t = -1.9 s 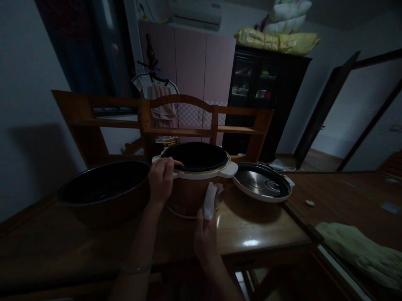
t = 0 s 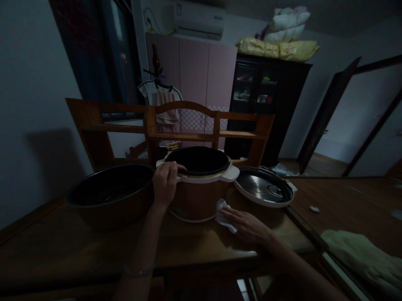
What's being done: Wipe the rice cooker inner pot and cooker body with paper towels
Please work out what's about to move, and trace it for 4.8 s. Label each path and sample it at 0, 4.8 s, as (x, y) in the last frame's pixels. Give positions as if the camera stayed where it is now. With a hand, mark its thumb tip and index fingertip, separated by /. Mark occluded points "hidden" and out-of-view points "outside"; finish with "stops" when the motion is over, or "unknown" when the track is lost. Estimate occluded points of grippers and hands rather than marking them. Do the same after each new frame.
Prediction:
white paper towel: (224, 215) (209, 201)
right hand: (236, 230)/(220, 217) (200, 216)/(205, 199)

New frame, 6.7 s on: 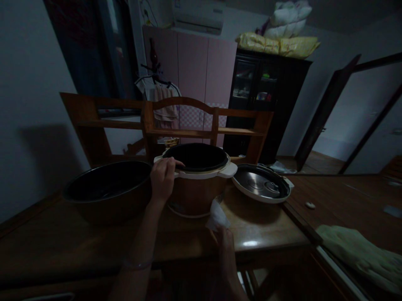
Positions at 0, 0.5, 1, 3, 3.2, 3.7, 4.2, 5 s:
white paper towel: (217, 217) (231, 192) (225, 203) (216, 196) (207, 195) (179, 199) (171, 211) (190, 221)
right hand: (223, 226)/(214, 226) (232, 199)/(225, 200) (225, 212)/(217, 217) (206, 208)/(215, 192) (199, 208)/(206, 188) (181, 219)/(173, 196) (173, 231)/(166, 209) (199, 239)/(186, 224)

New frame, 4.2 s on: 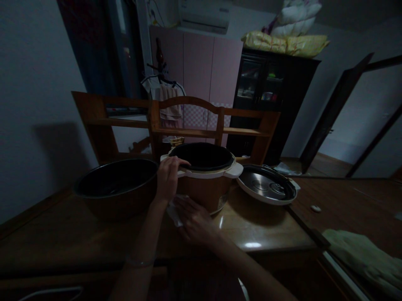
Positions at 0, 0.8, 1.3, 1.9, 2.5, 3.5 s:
white paper towel: (177, 210) (195, 220) (213, 219) (208, 200) (193, 193) (223, 200)
right hand: (178, 229)/(172, 207) (204, 238)/(191, 223) (223, 233)/(209, 220) (219, 213)/(206, 198) (203, 209)/(191, 189) (230, 217)/(221, 199)

